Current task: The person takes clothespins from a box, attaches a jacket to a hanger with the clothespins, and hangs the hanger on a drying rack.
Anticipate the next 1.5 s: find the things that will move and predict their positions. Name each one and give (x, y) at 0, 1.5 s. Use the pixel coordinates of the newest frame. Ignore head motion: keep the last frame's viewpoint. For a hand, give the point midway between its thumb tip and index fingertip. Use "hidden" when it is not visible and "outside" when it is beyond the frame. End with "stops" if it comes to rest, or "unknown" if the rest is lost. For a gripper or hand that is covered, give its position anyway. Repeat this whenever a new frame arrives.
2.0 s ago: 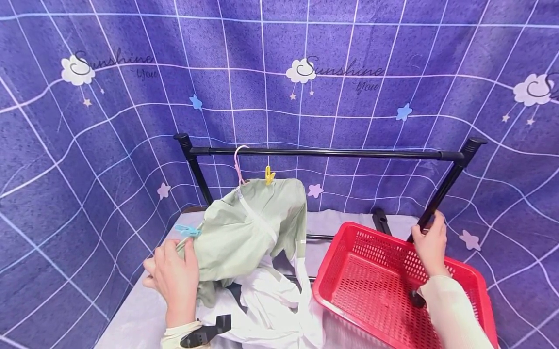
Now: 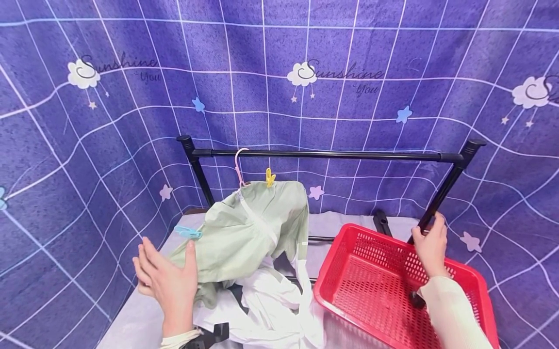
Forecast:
left hand: (162, 241) (219, 263)

